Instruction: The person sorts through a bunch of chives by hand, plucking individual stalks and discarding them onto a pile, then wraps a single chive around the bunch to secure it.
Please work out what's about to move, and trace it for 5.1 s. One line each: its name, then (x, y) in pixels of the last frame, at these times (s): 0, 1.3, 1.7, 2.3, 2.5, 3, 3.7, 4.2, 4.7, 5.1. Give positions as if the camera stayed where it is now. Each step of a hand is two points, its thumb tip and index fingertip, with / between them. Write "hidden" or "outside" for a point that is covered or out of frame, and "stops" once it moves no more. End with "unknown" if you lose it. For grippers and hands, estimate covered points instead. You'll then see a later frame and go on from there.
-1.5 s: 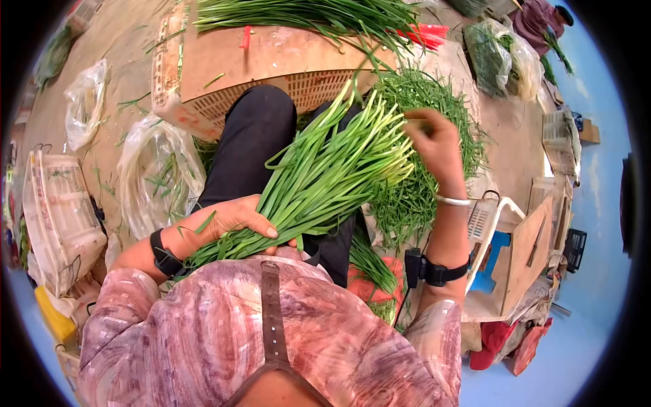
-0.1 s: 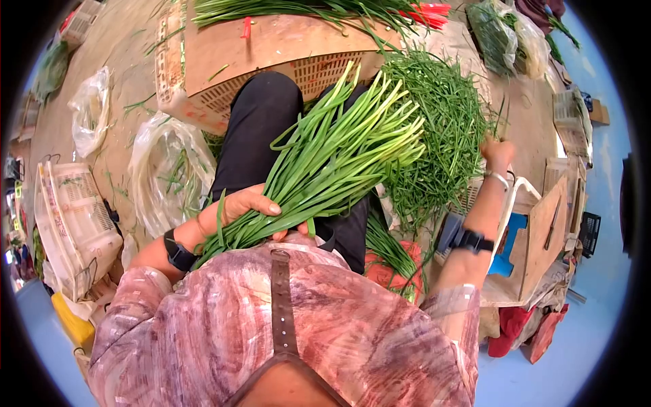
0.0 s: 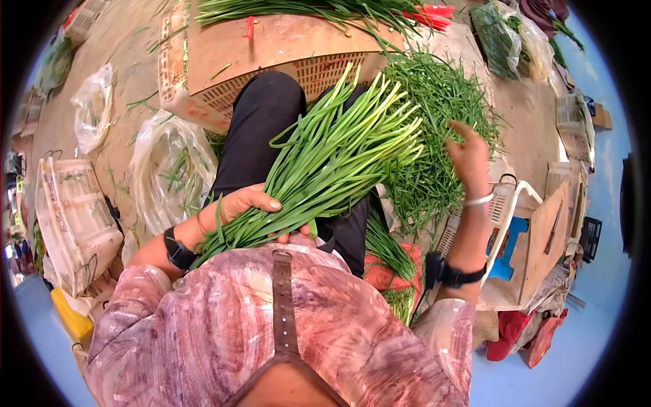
bunch of green chives: (325, 166) (326, 171) (323, 168) (337, 157) (337, 160) (316, 140) stops
left hand: (278, 203)/(308, 202) (290, 228)/(306, 222) (289, 228)/(305, 219) (276, 218)/(288, 221) (274, 208)/(279, 215) (263, 189)/(286, 180) (268, 200)/(279, 198) (265, 200)/(271, 201) (263, 196)/(285, 189) (270, 200)/(292, 192)
right hand: (444, 138)/(450, 122) (351, 128)/(336, 100) (354, 158)/(337, 120) (489, 115)/(504, 124) (441, 141)/(431, 137) (433, 113)/(436, 106) (445, 111)/(437, 105) (510, 142)/(507, 138) (362, 172)/(370, 140) (463, 168)/(464, 161)

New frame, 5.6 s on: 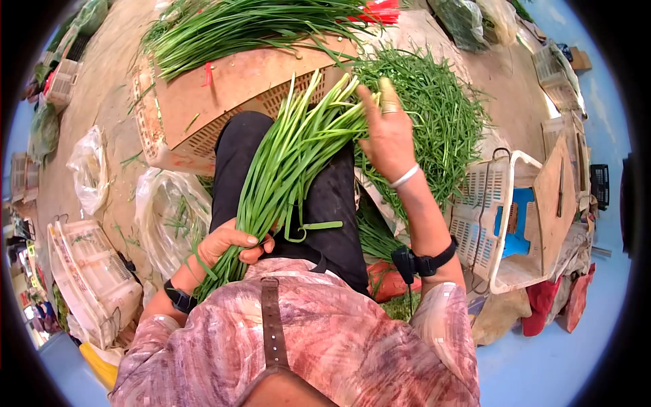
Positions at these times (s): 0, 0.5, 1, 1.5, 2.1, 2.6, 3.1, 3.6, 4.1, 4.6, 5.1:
bunch of green chives: (283, 168) (276, 181) (275, 182) (281, 179) (293, 177) (293, 180) (282, 184) (286, 180) (289, 182) (281, 186) (276, 189)
left hand: (253, 237)/(276, 225) (253, 238)/(271, 227) (257, 239)/(272, 230) (261, 243)/(271, 235) (273, 245)/(278, 232) (274, 245)/(275, 239) (259, 243)/(276, 230) (258, 241)/(276, 233) (263, 242)/(279, 233) (263, 243)/(278, 236) (260, 243)/(283, 229)
right hand: (367, 125)/(364, 86) (370, 148)/(357, 118) (324, 128)/(338, 101) (426, 81)/(423, 76) (346, 89)/(355, 85) (335, 106)/(338, 93) (334, 117)/(336, 112) (335, 125)/(331, 117) (350, 96)/(350, 92) (438, 56)/(440, 55) (413, 102)/(424, 90)

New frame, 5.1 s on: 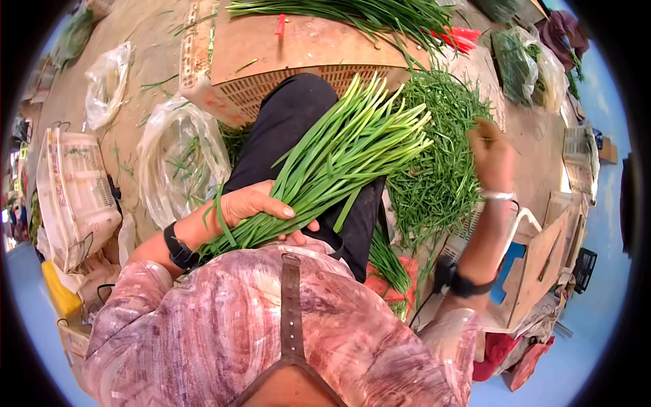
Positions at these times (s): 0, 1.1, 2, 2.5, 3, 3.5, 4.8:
bunch of green chives: (325, 163) (344, 174) (342, 171) (318, 185) (559, 167) (546, 187) (272, 6)
left hand: (293, 212)/(314, 205) (300, 230)/(313, 222) (295, 228)/(310, 220) (303, 224)/(310, 219) (354, 17)/(370, 41) (410, 120)/(417, 66) (189, 48)/(274, 37)
right hand: (469, 133)/(480, 127) (537, 170)/(530, 171) (488, 173)/(502, 165) (320, 172)/(313, 147) (548, 142)/(552, 133) (564, 167)/(561, 150) outside

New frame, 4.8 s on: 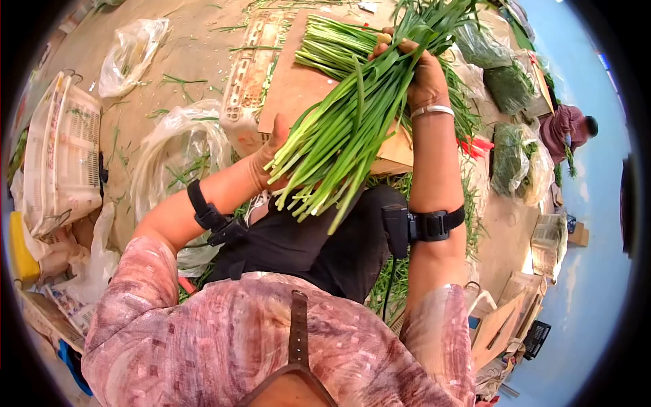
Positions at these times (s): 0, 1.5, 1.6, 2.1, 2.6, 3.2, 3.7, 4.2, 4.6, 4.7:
bunch of green chives: (366, 102) (353, 87) (351, 86) (351, 92) (351, 85) (351, 93) (352, 95) (351, 97) (345, 94) (344, 94)
curled chive leaf: hidden hidden hidden hidden hidden (322, 230) (446, 201) hidden hidden hidden
left hand: (280, 109)/(353, 131) (347, 136)/(368, 140) (343, 135)/(369, 135) (339, 133)/(376, 133) (343, 132)/(373, 135) (344, 143)/(369, 145) (339, 141)/(368, 145) (342, 142)/(368, 148) (325, 136)/(354, 137) (325, 135)/(353, 136)
right hand: (400, 37)/(383, 27) (355, 163)/(354, 158) (364, 155)/(366, 153) (377, 166)/(377, 150) (352, 162)/(352, 156) (346, 202)/(349, 202) (512, 262)/(510, 252) (405, 180)/(420, 159) (366, 160)/(378, 150) (367, 158)/(378, 148)

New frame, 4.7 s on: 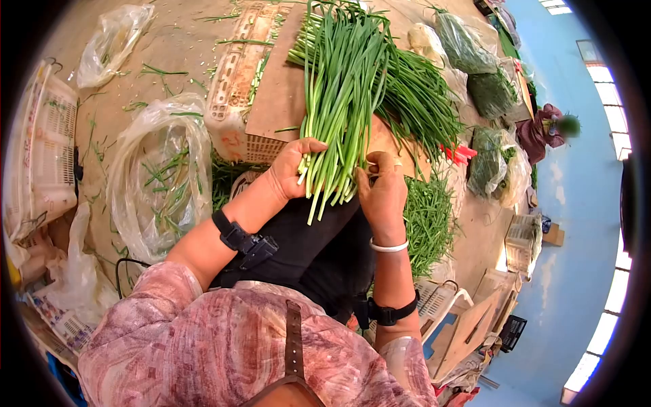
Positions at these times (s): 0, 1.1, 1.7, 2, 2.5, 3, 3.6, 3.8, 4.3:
flat chive leaf: hidden hidden hidden hidden hidden hidden (315, 209) (338, 225) hidden
left hand: (318, 141)/(347, 144) (323, 142)/(344, 146) (325, 144)/(345, 145) (328, 146)/(350, 148) (331, 146)/(352, 147) (330, 139)/(359, 143) (332, 143)/(357, 143) (327, 139)/(357, 145) (341, 139)/(364, 150)
right hand: (360, 166)/(371, 157) (343, 168)/(355, 171) (350, 164)/(357, 171) (349, 167)/(357, 172) (346, 169)/(350, 167) (319, 191)/(326, 187) (315, 236)/(322, 231) (402, 254)/(403, 250) (347, 185)/(356, 171)

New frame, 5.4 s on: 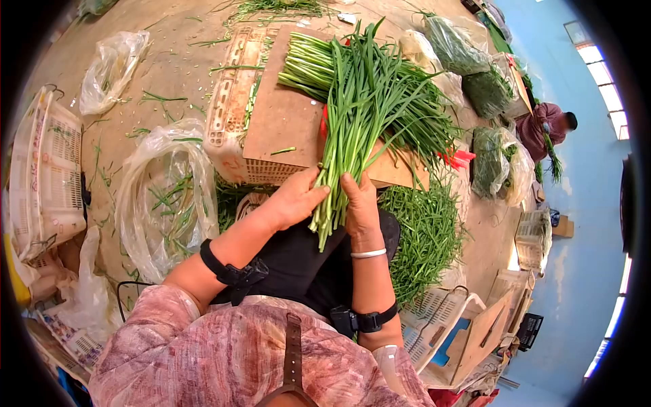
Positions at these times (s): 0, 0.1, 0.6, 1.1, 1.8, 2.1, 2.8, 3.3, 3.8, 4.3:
bunch of green chives: (354, 130) (356, 131) (365, 141) (325, 150) (331, 144) (333, 144) (325, 148) (328, 141) (338, 142) (334, 152)
long single chive stalk: hidden hidden hidden hidden hidden hidden hidden (254, 150) (466, 145) (481, 120)
left hand: (330, 187)/(335, 176) (336, 196)/(335, 175) (313, 154)/(331, 163) (316, 167)/(345, 178) (317, 151)/(344, 158) (321, 154)/(346, 160) (329, 183)/(341, 175) (337, 192)/(339, 186) (340, 192)/(341, 181) (343, 196)/(347, 181)
right hand: (346, 168)/(345, 156) (337, 173)/(340, 158) (351, 184)/(336, 168) (330, 200)/(314, 204) (324, 190)/(347, 171) (325, 192)/(329, 181) (336, 200)/(342, 198) (272, 225)/(276, 215) (581, 200)/(577, 191) (595, 145)/(587, 125)

